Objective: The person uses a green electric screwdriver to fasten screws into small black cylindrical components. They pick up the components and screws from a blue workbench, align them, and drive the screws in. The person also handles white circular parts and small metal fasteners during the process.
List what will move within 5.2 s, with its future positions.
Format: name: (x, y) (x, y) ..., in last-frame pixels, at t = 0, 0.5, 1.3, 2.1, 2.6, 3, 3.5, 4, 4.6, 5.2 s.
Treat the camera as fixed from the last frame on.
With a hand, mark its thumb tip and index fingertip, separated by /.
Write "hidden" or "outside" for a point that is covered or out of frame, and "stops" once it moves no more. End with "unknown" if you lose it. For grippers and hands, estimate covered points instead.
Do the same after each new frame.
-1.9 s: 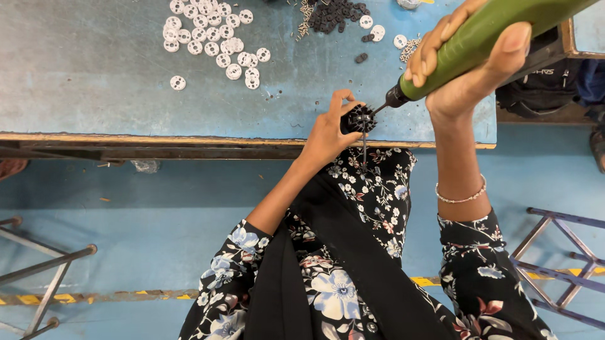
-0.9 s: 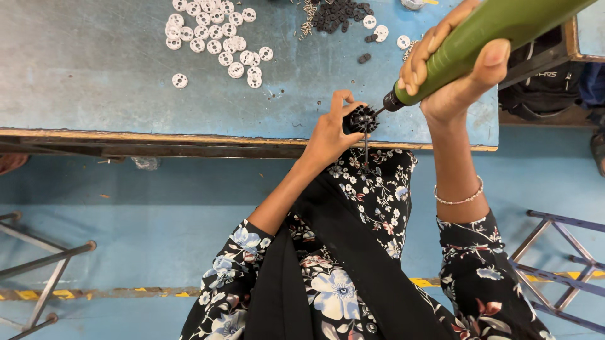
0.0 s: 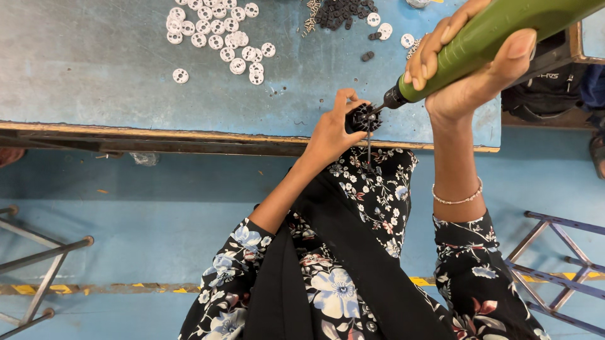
green electric screwdriver: (477, 45) (474, 43) (476, 42) (470, 42) (493, 38) (508, 42) (498, 41) (494, 42) (494, 43) (572, 42)
right hand: (535, 49)/(452, 44) (527, 53)/(451, 44) (532, 53)/(453, 42) (528, 48)/(444, 40) (558, 45)/(484, 19) (573, 58)/(498, 28) (557, 54)/(480, 29) (533, 60)/(468, 35) (545, 64)/(467, 35) outside/(579, 13)

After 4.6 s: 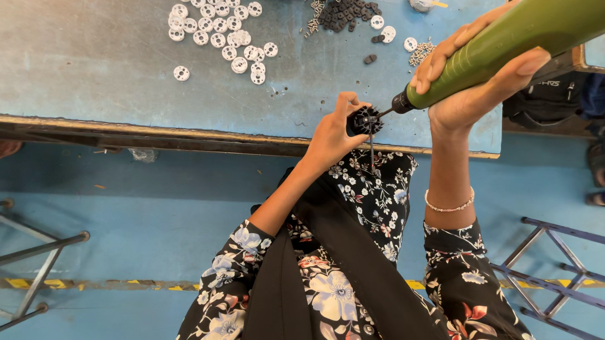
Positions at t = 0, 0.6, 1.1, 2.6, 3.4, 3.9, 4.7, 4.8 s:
green electric screwdriver: (496, 51) (578, 52) (567, 35) stops
black finned cylindrical housing with wire: (365, 122) (368, 127) (132, 60) outside stops
black finned cylindrical housing with wire: hidden hidden hidden (341, 120) (354, 138) (359, 136) (348, 131) (353, 138)
left hand: (368, 136)/(354, 105) (368, 135)/(349, 104) (110, 27)/(144, 49) (318, 122)/(341, 107) (361, 135)/(365, 116) (366, 128)/(366, 115) (370, 137)/(359, 118) (378, 147)/(363, 121)
right hand: (546, 73)/(469, 43) outside/(581, 24) (552, 93)/(531, 84) (348, 156)/(367, 133) (361, 161)/(363, 151) (367, 155)/(363, 157) (360, 173)/(355, 167) (378, 161)/(377, 151)

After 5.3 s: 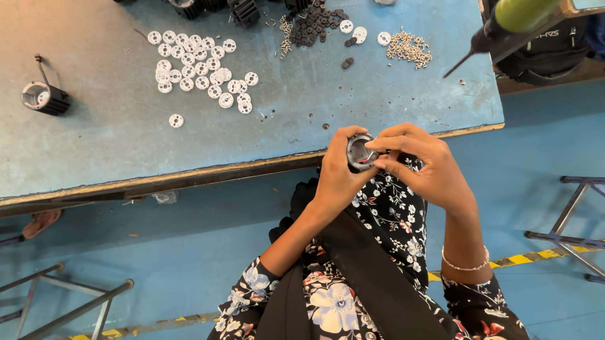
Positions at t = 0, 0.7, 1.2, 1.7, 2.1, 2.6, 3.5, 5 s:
black finned cylindrical housing with wire: (362, 152) (364, 153) (359, 117) (361, 122) (358, 119) (360, 120) (359, 123) (358, 92)
left hand: (382, 163)/(362, 131) (386, 167)/(369, 134) (377, 131)/(357, 91) (361, 114)/(341, 91) (357, 119)/(344, 99) (354, 120)/(356, 109) (355, 116)/(355, 114) (353, 87)/(353, 84)
right hand: (378, 164)/(371, 146) (386, 159)/(376, 151) (367, 106)/(365, 99) (367, 112)/(365, 103) (368, 113)/(373, 107) (371, 112)/(369, 108) (379, 104)/(373, 105) (367, 82)/(363, 76)

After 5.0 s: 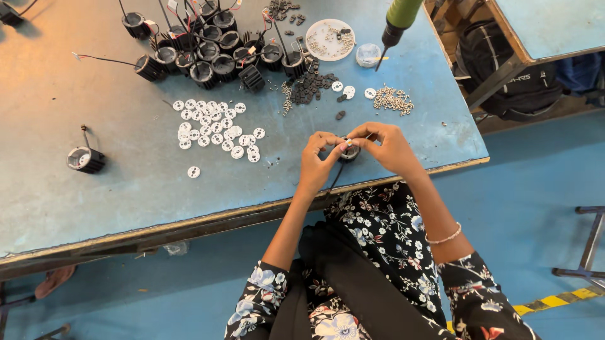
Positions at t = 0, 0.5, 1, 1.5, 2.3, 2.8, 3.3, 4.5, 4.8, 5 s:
white plastic disc: (349, 91) (350, 92) (361, 128) (345, 144) (349, 142) (348, 142) (342, 152) (343, 149) (337, 143) (337, 141)
right hand: (354, 142)/(351, 137) (351, 104)/(350, 88) (367, 125)/(364, 125) (354, 141)/(351, 136) (352, 139)/(349, 133) (358, 144)/(356, 141) (360, 148)/(361, 145) (362, 144)/(358, 138) (357, 143)/(354, 138) (352, 140)/(350, 139)

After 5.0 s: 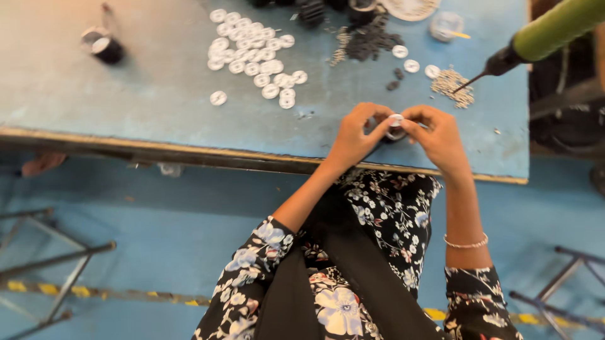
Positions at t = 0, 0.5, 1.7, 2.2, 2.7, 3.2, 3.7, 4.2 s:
left hand: (392, 122)/(390, 115) (394, 124)/(392, 119) (390, 125)/(389, 101) (393, 125)/(389, 100) (393, 126)/(392, 119) (394, 127)/(393, 116) (389, 123)/(394, 117) (388, 127)/(395, 123)

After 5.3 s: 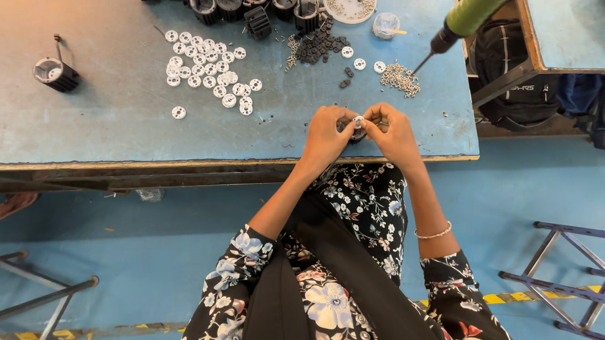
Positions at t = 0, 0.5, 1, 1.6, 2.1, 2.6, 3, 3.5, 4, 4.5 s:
black finned cylindrical housing with wire: (355, 131) (354, 130) (355, 131) (357, 130) (364, 126) stops
white plastic disc: (358, 122) (358, 119) (357, 119) (361, 119) (367, 118) stops
small yellow applicator stick: (399, 32) (399, 32) (399, 32) (399, 32) (413, 18) (413, 17) (413, 16) (414, 15) (421, 7) (418, 15)
right hand: (362, 121)/(364, 120) (364, 120)/(365, 118) (363, 120)/(365, 117) (368, 119)/(367, 117) (415, 31)/(421, 15) (412, 15)/(414, 10) (412, 18)/(406, 14) (417, 15)/(412, 15) (430, 6)/(427, 6) (425, 14)/(424, 14)

